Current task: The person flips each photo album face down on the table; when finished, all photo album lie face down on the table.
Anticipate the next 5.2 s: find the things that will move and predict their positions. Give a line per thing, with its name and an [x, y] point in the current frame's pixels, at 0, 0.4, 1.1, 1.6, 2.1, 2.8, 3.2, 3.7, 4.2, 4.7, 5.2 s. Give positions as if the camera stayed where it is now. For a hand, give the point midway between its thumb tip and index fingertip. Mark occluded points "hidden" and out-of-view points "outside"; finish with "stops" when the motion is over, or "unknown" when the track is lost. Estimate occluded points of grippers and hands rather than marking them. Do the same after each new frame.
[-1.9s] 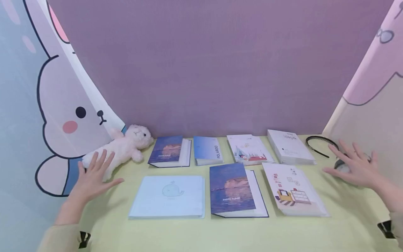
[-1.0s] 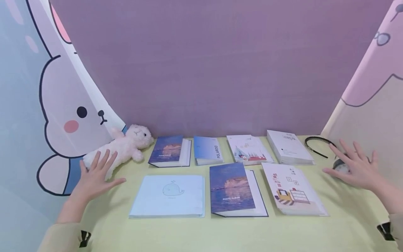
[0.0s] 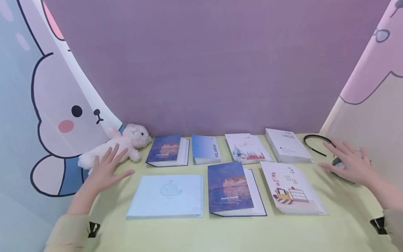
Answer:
left hand: [128, 159] [152, 147] [193, 139] [223, 135] [249, 134] [269, 146] [273, 152] [274, 155] [275, 157] [275, 156] [276, 147]
right hand: [322, 153] [319, 149] [305, 147] [298, 145] [293, 148] [289, 150] [288, 155] [289, 157] [288, 158] [287, 156] [288, 149]

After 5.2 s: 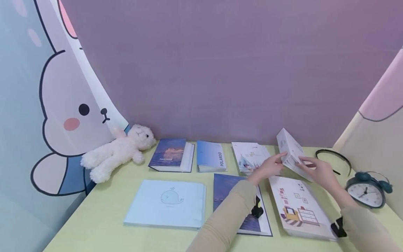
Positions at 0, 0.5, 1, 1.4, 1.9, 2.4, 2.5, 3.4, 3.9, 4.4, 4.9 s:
left hand: [285, 160] [287, 158] [290, 156] [290, 157] [297, 158] [297, 161] [297, 162] [282, 170] [285, 171] [284, 172] [282, 174]
right hand: [298, 162] [297, 154] [302, 150] [306, 147] [310, 145] [307, 147] [310, 147] [319, 156] [317, 161] unknown

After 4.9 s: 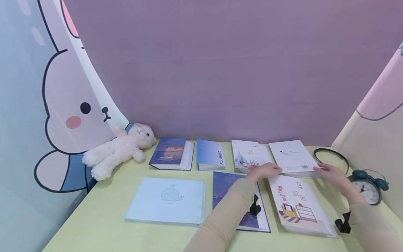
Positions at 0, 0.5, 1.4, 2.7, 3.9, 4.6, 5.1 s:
left hand: [280, 172] [281, 173] [275, 162] [235, 154] [236, 167] [239, 157] [242, 150]
right hand: [317, 165] [317, 165] [315, 156] [261, 148] [252, 166] [251, 160] [251, 154]

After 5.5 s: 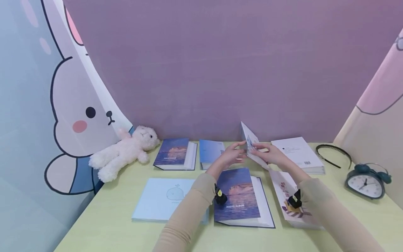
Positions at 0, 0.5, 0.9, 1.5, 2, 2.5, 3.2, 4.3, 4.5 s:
white photo album with winter tree illustration: [253, 146] [253, 144] [254, 143] [258, 142] [257, 144] [254, 151] [253, 154] [251, 156] [250, 156]
left hand: [244, 146] [248, 143] [251, 145] [255, 146] [252, 152] [245, 156] [238, 160] stops
right hand: [251, 148] [254, 143] [257, 138] [265, 137] [270, 139] [272, 150] [274, 160] [266, 165] [265, 163]

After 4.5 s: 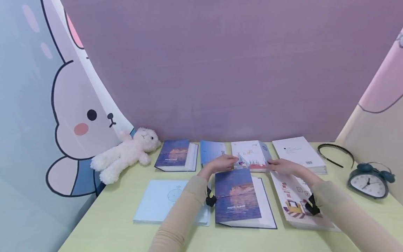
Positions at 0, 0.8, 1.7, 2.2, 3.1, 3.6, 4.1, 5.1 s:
left hand: [237, 159] [234, 159] [209, 147] [198, 149] [199, 161] [200, 162] [201, 159] [204, 147]
right hand: [266, 164] [267, 155] [238, 133] [219, 134] [209, 158] [213, 161] [215, 158] [210, 147]

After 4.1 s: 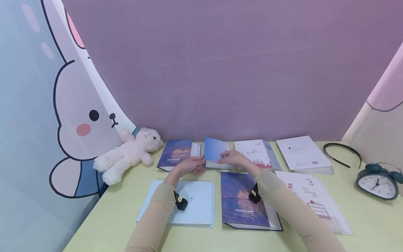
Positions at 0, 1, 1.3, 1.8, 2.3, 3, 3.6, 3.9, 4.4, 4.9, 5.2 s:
left hand: [204, 159] [207, 148] [208, 148] [212, 156] [208, 161] [203, 162] [203, 162] [203, 161] [203, 160] [200, 157] [190, 152]
right hand: [218, 158] [214, 147] [217, 144] [223, 145] [222, 149] [227, 155] [227, 158] [227, 158] [227, 157] [225, 152] [220, 149]

